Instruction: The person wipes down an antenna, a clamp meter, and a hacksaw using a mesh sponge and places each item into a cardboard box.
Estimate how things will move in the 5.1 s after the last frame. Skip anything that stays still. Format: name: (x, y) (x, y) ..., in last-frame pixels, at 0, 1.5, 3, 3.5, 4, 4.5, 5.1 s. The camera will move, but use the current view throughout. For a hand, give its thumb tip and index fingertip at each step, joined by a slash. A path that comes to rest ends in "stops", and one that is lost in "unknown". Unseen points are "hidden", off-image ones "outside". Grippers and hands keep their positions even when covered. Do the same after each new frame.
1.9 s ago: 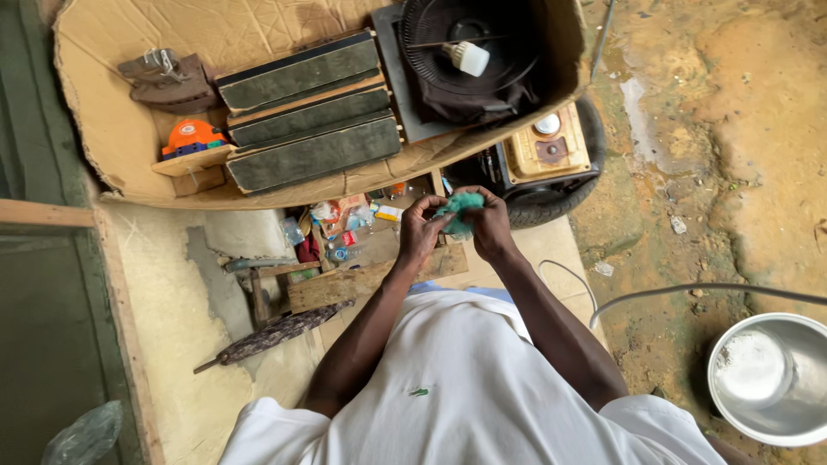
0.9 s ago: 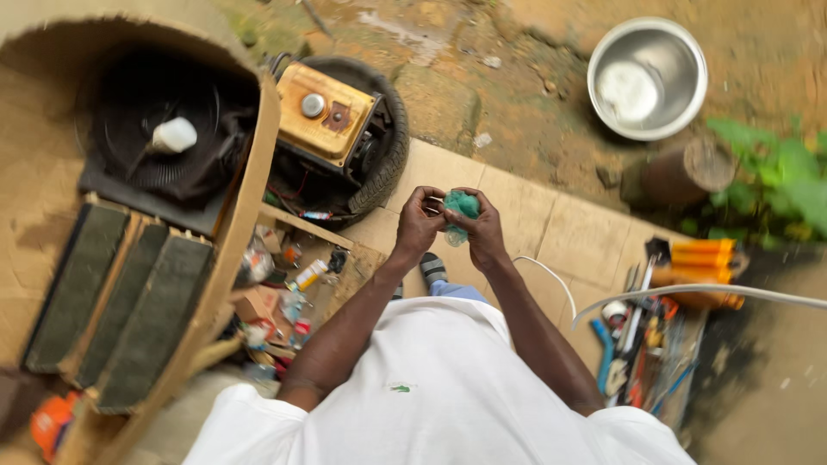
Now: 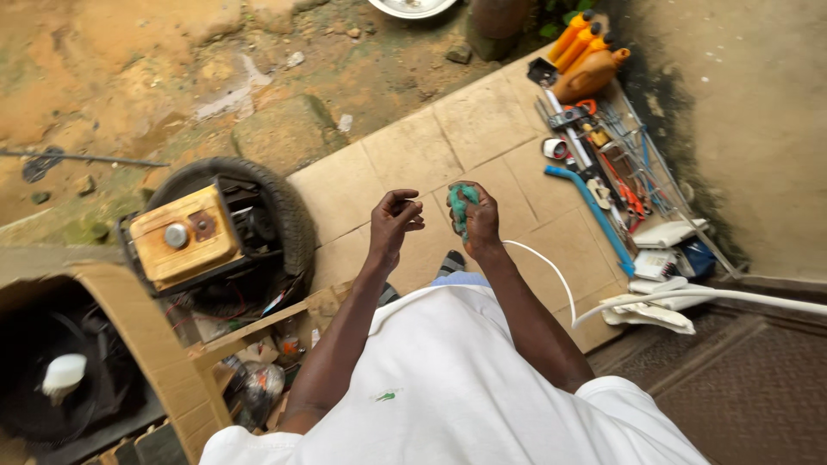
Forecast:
green mesh sponge: (461, 204) (639, 141) (720, 181) (648, 184) (624, 209) (641, 200) (676, 197)
silver metal antenna: (646, 161) (646, 161) (646, 161) (646, 161) (646, 161) (661, 185) (693, 176)
left hand: (420, 203)/(417, 194) (610, 105)/(609, 106) (675, 152)/(675, 158) (640, 123)/(638, 127) (615, 149)/(612, 151) (612, 151)/(608, 145) (629, 145)/(628, 142)
right hand: (456, 198)/(454, 188) (656, 129)/(647, 128) (736, 182)/(734, 178) (661, 185)/(659, 181) (634, 207)/(632, 207) (646, 194)/(644, 196) (682, 193)/(682, 192)

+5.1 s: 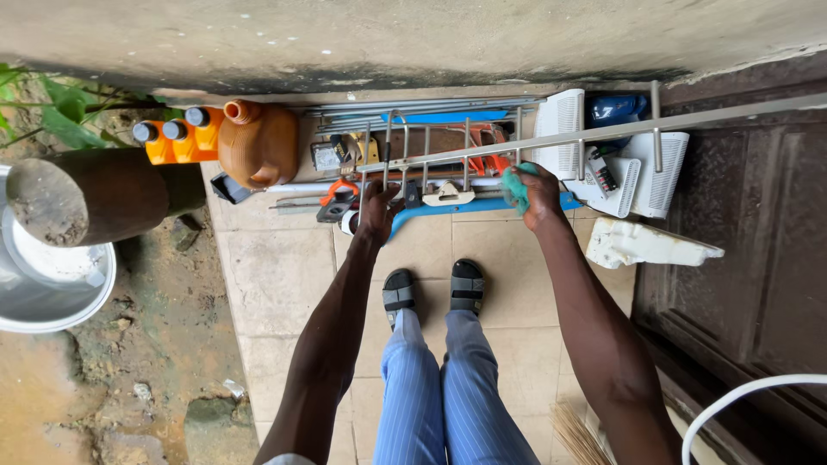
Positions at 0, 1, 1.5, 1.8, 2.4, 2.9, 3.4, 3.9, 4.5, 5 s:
green mesh sponge: (516, 186) (549, 259) (556, 347) outside outside hidden outside hidden hidden outside
silver metal antenna: (498, 147) (489, 210) (401, 341) outside outside outside (345, 443) outside outside outside
left hand: (395, 189)/(389, 184) (371, 273)/(377, 269) outside outside outside outside outside outside outside outside
right hand: (515, 171)/(513, 167) (545, 240)/(550, 232) (518, 348)/(579, 334) outside outside unknown

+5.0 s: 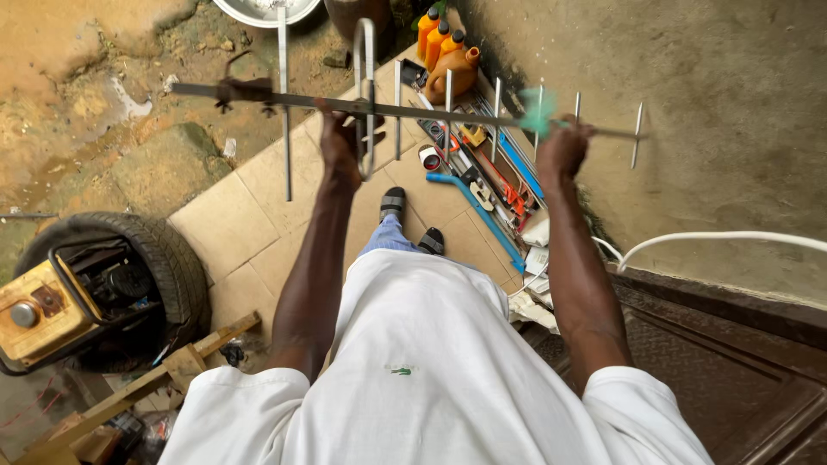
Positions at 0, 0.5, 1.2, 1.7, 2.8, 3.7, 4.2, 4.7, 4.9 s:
green mesh sponge: (538, 112) (381, 111) (297, 112) (273, 130) (268, 119) (171, 117) (161, 128) (195, 152) (234, 157)
silver metal antenna: (433, 114) (395, 118) (308, 135) (261, 149) (162, 161) (127, 159) (161, 108) (195, 132) (212, 142)
left hand: (315, 105)/(366, 107) (262, 153)/(300, 132) (271, 144)/(286, 133) (198, 164)/(205, 154) (219, 145)/(206, 144) (251, 143)/(241, 140) (295, 135)/(302, 132) (334, 165)/(328, 151) (322, 212)/(317, 201)
right hand: (547, 133)/(552, 119) (410, 119)/(384, 104) (337, 117)/(324, 111) (314, 140)/(287, 129) (305, 125)/(290, 102) (214, 130)/(171, 95) (165, 122)/(139, 119) (199, 149)/(194, 132) (239, 146)/(228, 133)

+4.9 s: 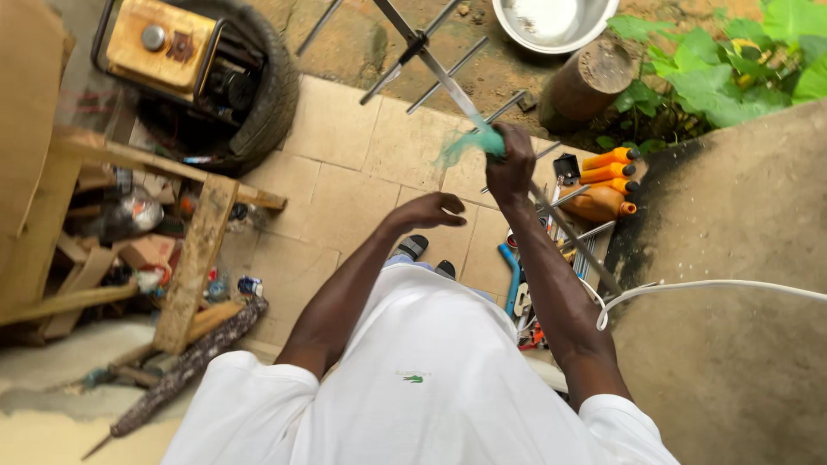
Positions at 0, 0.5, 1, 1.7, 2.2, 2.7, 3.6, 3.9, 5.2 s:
green mesh sponge: (476, 142) (468, 170) (407, 113) (252, 101) (137, 65) (174, 141) (115, 48) (68, 74) outside
silver metal antenna: (476, 119) (466, 157) (354, 133) (214, 117) (137, 55) (180, 53) (19, 55) outside outside
left hand: (465, 224)/(462, 210) (330, 178)/(357, 158) (276, 146)/(308, 137) (194, 152)/(218, 137) (176, 132)/(170, 136) (79, 153)/(108, 149) (10, 312)/(11, 290) outside outside
right hand: (487, 140)/(494, 126) (473, 153)/(478, 143) (411, 113)/(405, 91) (252, 130)/(247, 116) (153, 97)/(155, 81) (202, 119)/(167, 105) (90, 21)/(85, 12) (30, 21)/(39, 47) outside

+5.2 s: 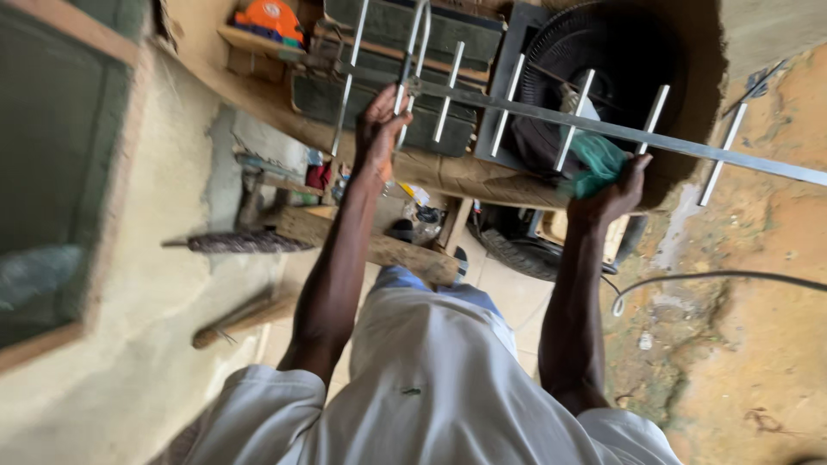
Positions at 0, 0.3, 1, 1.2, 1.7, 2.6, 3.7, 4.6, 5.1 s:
green mesh sponge: (596, 163) (576, 112) (489, 101) (480, 99) (470, 109) (457, 172) (392, 274) (352, 313) (380, 361)
silver metal antenna: (569, 119) (523, 32) (461, 5) (462, 8) (446, 24) (492, 179) stops
left hand: (408, 114)/(399, 81) (401, 59)/(393, 25) (331, 33)/(325, 6) (331, 39)/(332, 24) (327, 31)/(333, 40) (458, 171)/(452, 139) (383, 276)/(388, 291) (335, 325)/(339, 328) (339, 419)/(358, 424)
right hand: (650, 159)/(616, 157) (627, 106)/(602, 105) (521, 75)/(507, 82) (514, 73)/(500, 90) (492, 89)/(495, 105) (464, 139)/(464, 140) (391, 279)/(393, 270) (405, 273)/(404, 287) (384, 331)/(378, 333)

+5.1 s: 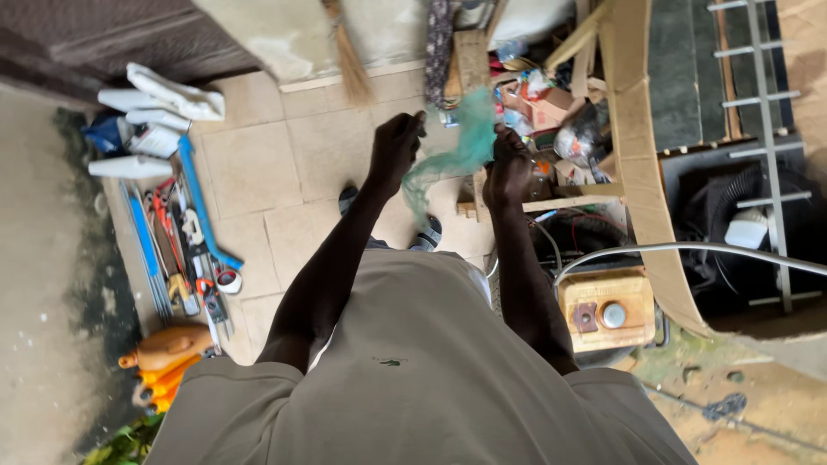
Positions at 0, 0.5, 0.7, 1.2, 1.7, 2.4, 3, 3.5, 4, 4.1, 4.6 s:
green mesh sponge: (463, 145) (292, 161) (223, 186) (151, 227) (109, 219) (60, 203) (14, 218) (21, 309) (31, 331) (35, 327) outside
left hand: (421, 115)/(417, 140) (262, 136)/(271, 163) (141, 167)/(170, 188) (186, 243)/(180, 226) (71, 242)/(95, 228) (37, 277)/(42, 276) (42, 209)/(47, 218) outside outside outside outside
right hand: (500, 132)/(495, 128) (328, 157)/(339, 113) (258, 186)/(252, 147) (94, 186)/(118, 185) (59, 193)/(48, 165) (17, 129)/(12, 116) outside (59, 267)/(64, 276) (34, 263)/(44, 267) (63, 270)/(58, 272) (21, 256)/(23, 253)

